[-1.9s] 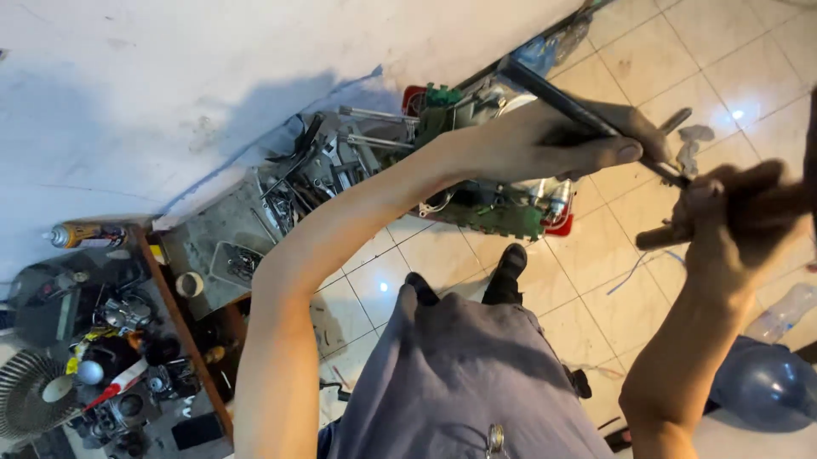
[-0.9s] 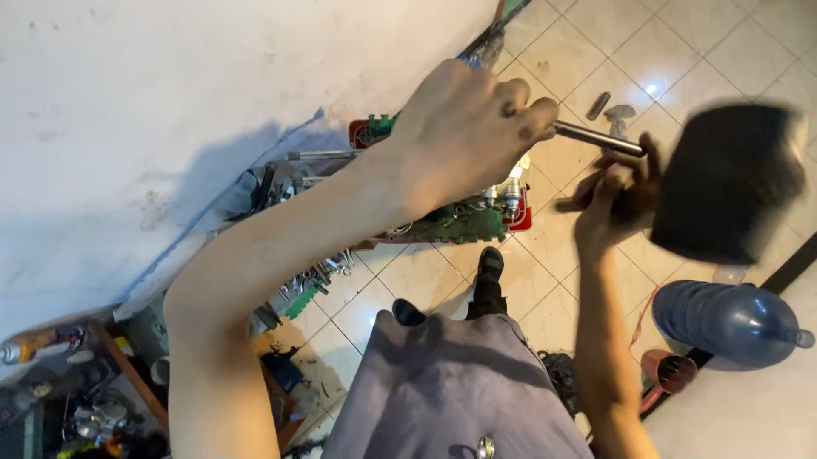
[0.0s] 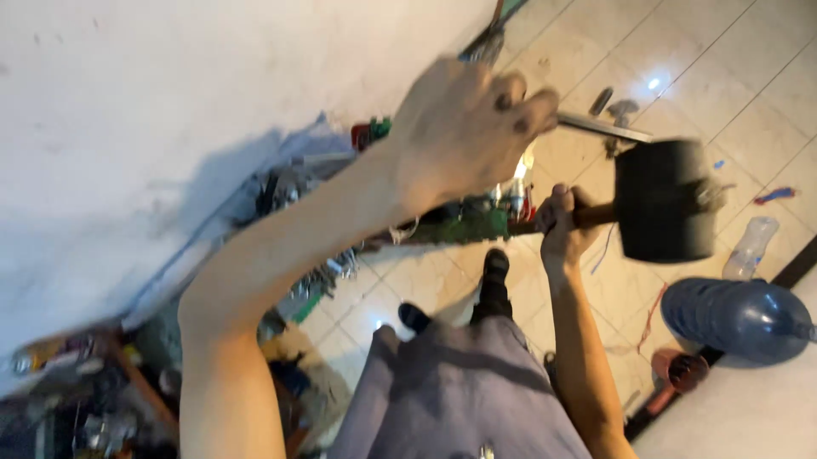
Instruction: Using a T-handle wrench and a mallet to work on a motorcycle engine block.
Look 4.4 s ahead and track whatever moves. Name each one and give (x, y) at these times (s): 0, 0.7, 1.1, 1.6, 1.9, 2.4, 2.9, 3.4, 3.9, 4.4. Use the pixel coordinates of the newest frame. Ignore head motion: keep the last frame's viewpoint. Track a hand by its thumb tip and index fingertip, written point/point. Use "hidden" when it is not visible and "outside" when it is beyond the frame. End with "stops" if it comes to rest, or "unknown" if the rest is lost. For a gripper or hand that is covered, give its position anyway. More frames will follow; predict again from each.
black T-handle wrench: (574, 122) (572, 34) (583, 108) (581, 84) (551, 109) (545, 97) (541, 81) (513, 80) (492, 136) (541, 141)
black rubber mallet with wooden handle: (638, 207) (539, 148) (737, 409) (688, 404) (617, 239) (728, 295) (692, 287) (684, 179) outside outside
left hand: (544, 123)/(523, 106) (535, 119)/(531, 107) (521, 115)/(531, 105) (513, 108)/(520, 97) (502, 111)/(515, 89) (490, 111)/(505, 79) (481, 115)/(503, 75) (473, 109)/(474, 76) (471, 159)/(474, 130) (571, 173)/(562, 135)
right hand: (559, 188)/(557, 212) (498, 233)/(499, 235) (507, 216)/(510, 213) (522, 259)/(537, 247) (550, 159)/(552, 181) (622, 215)/(602, 237) (606, 213)/(589, 239) (577, 181)/(568, 198) (564, 46)/(575, 48) outside/(547, 11)

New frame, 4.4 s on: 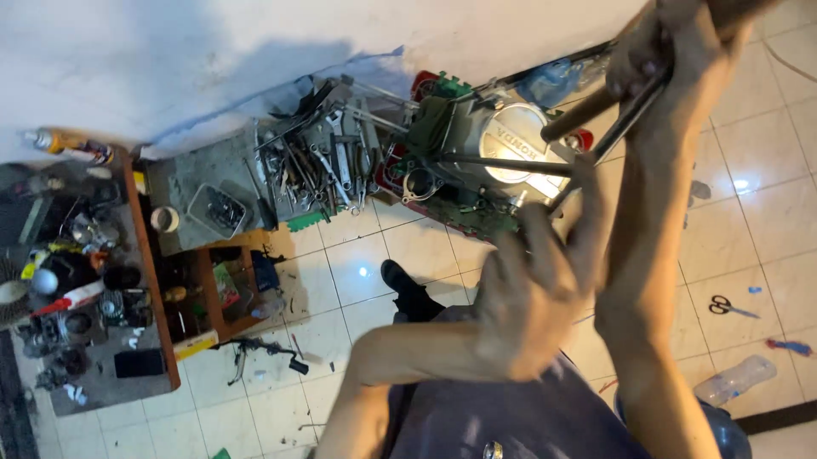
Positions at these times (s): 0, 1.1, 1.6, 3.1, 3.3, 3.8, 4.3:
black T-handle wrench: (574, 172) (564, 157) (602, 172) (623, 223) (652, 258) (646, 211) (637, 259)
black rubber mallet with wooden handle: (715, 19) (661, 55) (778, 91) (668, 116) (663, 140) (658, 302) (655, 405)
left hand: (577, 220)/(591, 176) (526, 172)/(534, 153) (563, 194)/(571, 188) (571, 230)/(598, 215) (574, 236)/(601, 218) (615, 253)/(668, 184) (642, 187)/(649, 195)
right hand: (678, 8)/(670, 37) (610, 33)/(626, 50) (686, 116)/(707, 145) (648, 200)/(687, 167) (655, 199)/(698, 181) unknown

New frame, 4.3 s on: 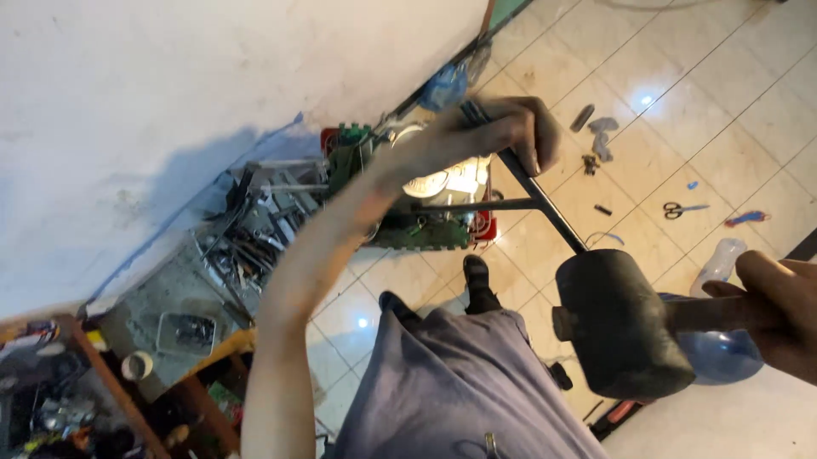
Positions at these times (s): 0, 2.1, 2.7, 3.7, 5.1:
black T-handle wrench: (536, 201) (536, 167) (571, 155) (562, 117) (564, 125)
black rubber mallet with wooden handle: (645, 319) (741, 244) (503, 121) (499, 150) (461, 112)
left hand: (508, 143)/(521, 147) (515, 210)/(498, 164) (537, 248)/(578, 179) (544, 168)/(588, 130) (553, 144)/(559, 120)
right hand: (727, 309)/(757, 305) (744, 264)/(756, 268) (504, 169)/(505, 170) (505, 158)/(504, 152) (507, 178)/(497, 166)

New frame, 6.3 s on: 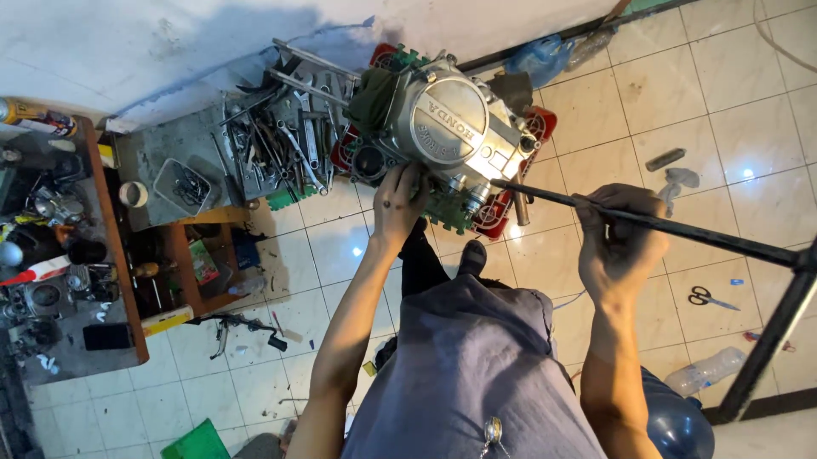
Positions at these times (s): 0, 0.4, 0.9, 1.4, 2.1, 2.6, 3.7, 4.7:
black T-handle wrench: (715, 238) (672, 260) (722, 200) (721, 127) (660, 115) (692, 51) outside (511, 8)
left hand: (422, 180)/(417, 166) (424, 176)/(417, 169) (421, 178)/(416, 166) (422, 178)/(418, 176) (432, 164)/(427, 169) (398, 110)/(397, 103) (430, 52)/(436, 36) (563, 99)/outside
right hand: (580, 203)/(611, 203) (543, 213)/(570, 210) (590, 149)/(616, 155) (595, 108)/(616, 105) (542, 86)/(566, 65) (532, 37)/(565, 13) (502, 5)/outside (553, 45)/(566, 36)

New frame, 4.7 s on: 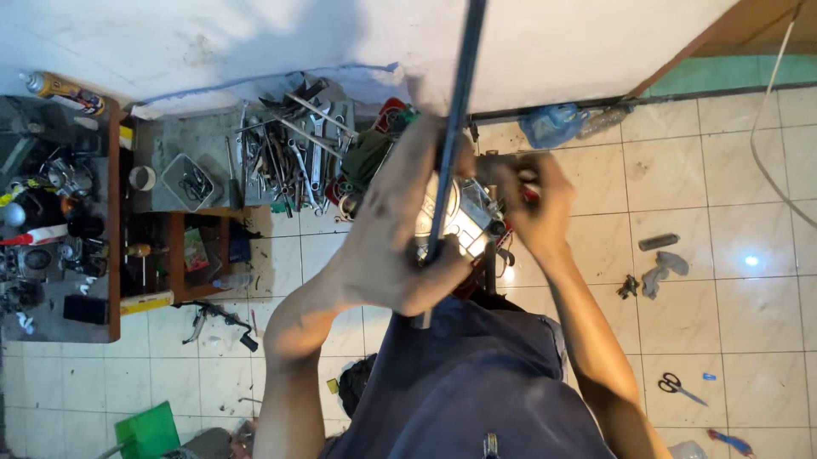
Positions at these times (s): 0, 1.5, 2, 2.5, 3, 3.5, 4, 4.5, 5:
black T-handle wrench: (452, 153) (616, 211) (589, 228) (593, 213) (564, 221) (590, 206) (603, 213) (622, 233) (610, 221)
left hand: (456, 260)/(454, 135) (424, 145)/(424, 131) (416, 150)/(420, 149) (417, 146)/(422, 144) (549, 209)/(583, 104) (621, 177)/(626, 33) (591, 218)/(613, 182) (620, 231)/(635, 192) (608, 217)/(589, 169)
right hand: (502, 169)/(515, 165) (521, 182)/(526, 176) (507, 197)/(511, 189) (506, 191)/(509, 181) (513, 202)/(509, 193) (546, 286)/(609, 223) (577, 290)/(621, 247) (601, 295)/(644, 243) (646, 267)/(641, 224)

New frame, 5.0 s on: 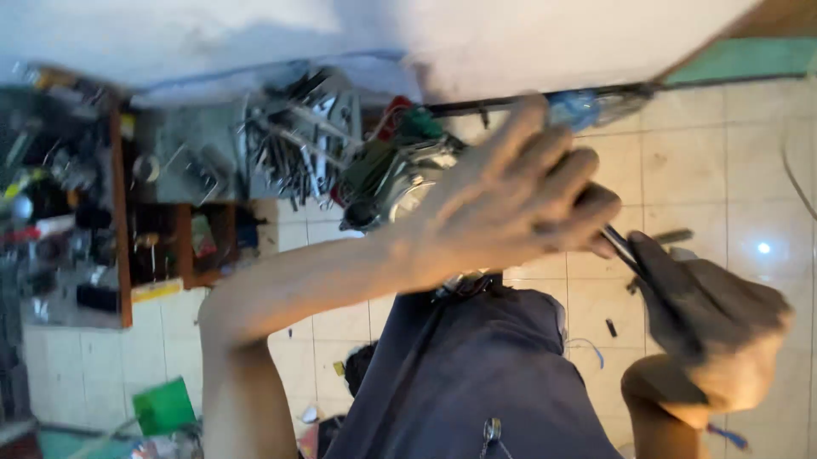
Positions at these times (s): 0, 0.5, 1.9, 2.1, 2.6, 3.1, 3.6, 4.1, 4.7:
black T-handle wrench: (613, 238) (612, 262) (560, 204) (549, 192) (542, 174) (553, 176) (556, 176) (591, 170) (568, 183)
left hand: (611, 243)/(589, 191) (643, 340)/(627, 278) (369, 171)/(370, 138) (390, 145)/(404, 115) (534, 195)/(546, 104) (542, 226)/(555, 96) (543, 147)/(561, 106) (576, 224)/(656, 99) (584, 124)/(574, 61)
right hand: (651, 278)/(645, 238) (550, 244)/(560, 206) (478, 182)/(486, 170) (467, 178)/(478, 165) (578, 222)/(560, 203) (516, 307)/(541, 240) (522, 310)/(543, 251) (547, 293)/(569, 229) (556, 222)/(554, 219)

